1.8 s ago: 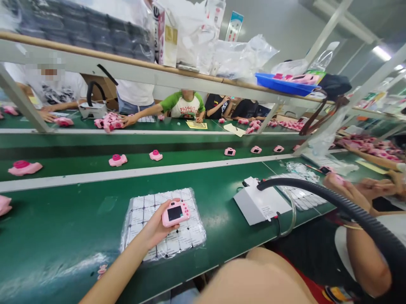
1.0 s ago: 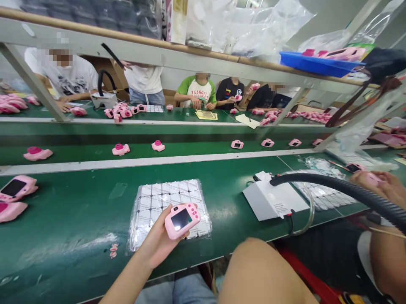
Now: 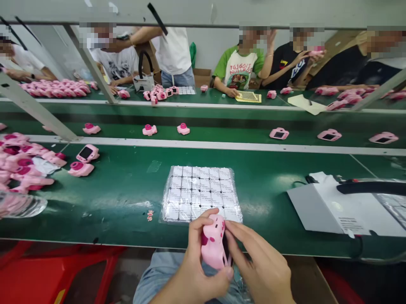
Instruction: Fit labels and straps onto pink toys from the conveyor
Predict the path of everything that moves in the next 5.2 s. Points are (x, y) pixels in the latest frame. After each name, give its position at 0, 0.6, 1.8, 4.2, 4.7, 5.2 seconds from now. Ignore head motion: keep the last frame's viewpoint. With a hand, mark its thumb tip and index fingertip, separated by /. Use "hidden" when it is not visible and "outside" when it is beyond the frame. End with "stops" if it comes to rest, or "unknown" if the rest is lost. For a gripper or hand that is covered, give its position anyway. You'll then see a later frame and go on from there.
pink toy camera: (216, 242) (201, 242) (207, 244) (332, 164) (368, 173) (368, 173)
pink toy camera: (278, 133) (278, 133) (278, 133) (278, 133) (246, 117) (225, 138)
left hand: (229, 271)/(211, 222) (204, 235)/(203, 223) (212, 241)/(211, 226) unknown
right hand: (231, 237)/(225, 227) (217, 231)/(213, 237) (223, 240)/(220, 251) (297, 150)/(307, 147) (244, 132)/(248, 128) (224, 139)/(222, 139)

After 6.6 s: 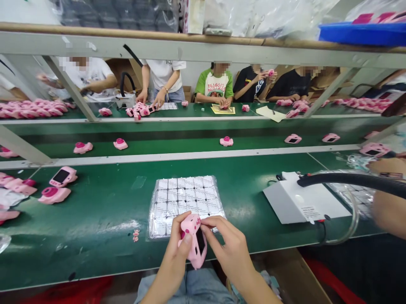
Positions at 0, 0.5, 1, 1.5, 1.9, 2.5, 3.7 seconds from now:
pink toy camera: (195, 240) (196, 246) (195, 248) (194, 252) (189, 242) (186, 234) (189, 241)
left hand: (188, 227)/(190, 215) (184, 238)/(189, 219) (186, 246)/(186, 218) (180, 226)/(205, 232) (185, 243)/(191, 215) (196, 229)/(190, 214) (197, 237)/(196, 221)
right hand: (205, 228)/(200, 226) (198, 238)/(201, 226) (206, 235)/(199, 232) (202, 258)/(196, 254) (195, 261)/(197, 247) (197, 245)/(197, 255) (199, 254)/(203, 263)

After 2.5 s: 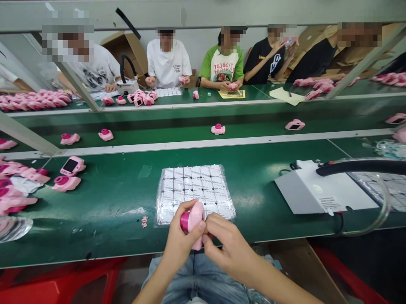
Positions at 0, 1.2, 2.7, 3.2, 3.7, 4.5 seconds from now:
pink toy camera: (193, 224) (197, 231) (202, 236) (168, 220) (176, 217) (180, 219)
left hand: (204, 219)/(197, 203) (205, 228)/(204, 211) (197, 226)/(202, 211) (170, 206)/(173, 200) (183, 221)/(185, 199) (194, 227)/(199, 220)
right hand: (205, 235)/(205, 245) (207, 243)/(212, 253) (224, 272)/(225, 229) unknown

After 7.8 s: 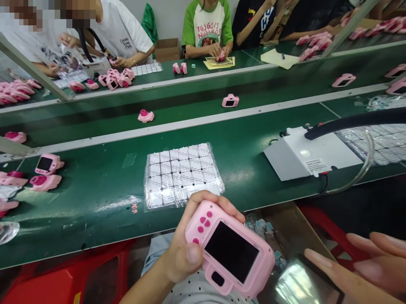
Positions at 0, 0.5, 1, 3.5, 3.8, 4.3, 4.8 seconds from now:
pink toy camera: (230, 250) (224, 252) (212, 230) (163, 113) stops
pink toy camera: (230, 101) (230, 101) (230, 101) (206, 129) (183, 190) (159, 216) (157, 232)
left hand: (201, 257)/(216, 201) (211, 276)/(216, 210) (216, 237)/(200, 204) (203, 111)/(208, 119) (178, 162)/(189, 176) (156, 249)/(167, 196) (168, 276)/(163, 200)

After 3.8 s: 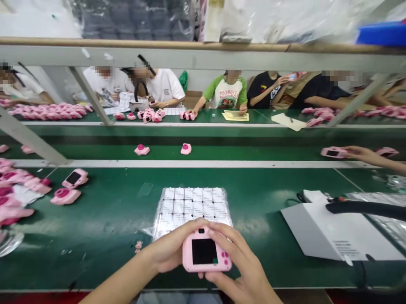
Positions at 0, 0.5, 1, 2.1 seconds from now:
pink toy camera: (206, 251) (181, 286) outside outside
left hand: (205, 217)/(212, 233) outside/(193, 256) outside/(191, 263) outside/(202, 271)
right hand: (214, 279)/(216, 233) outside/(199, 292) outside outside

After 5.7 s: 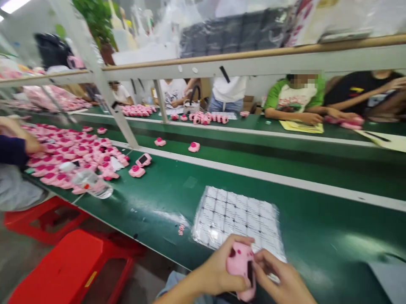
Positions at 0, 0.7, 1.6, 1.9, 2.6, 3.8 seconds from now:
pink toy camera: (242, 269) (250, 276) (248, 269) (245, 270) (244, 263) (230, 229)
left hand: (254, 300)/(252, 246) outside/(257, 250) (263, 278)/(261, 255) (258, 261)/(258, 254) (250, 248)/(250, 245) (230, 237)/(237, 227)

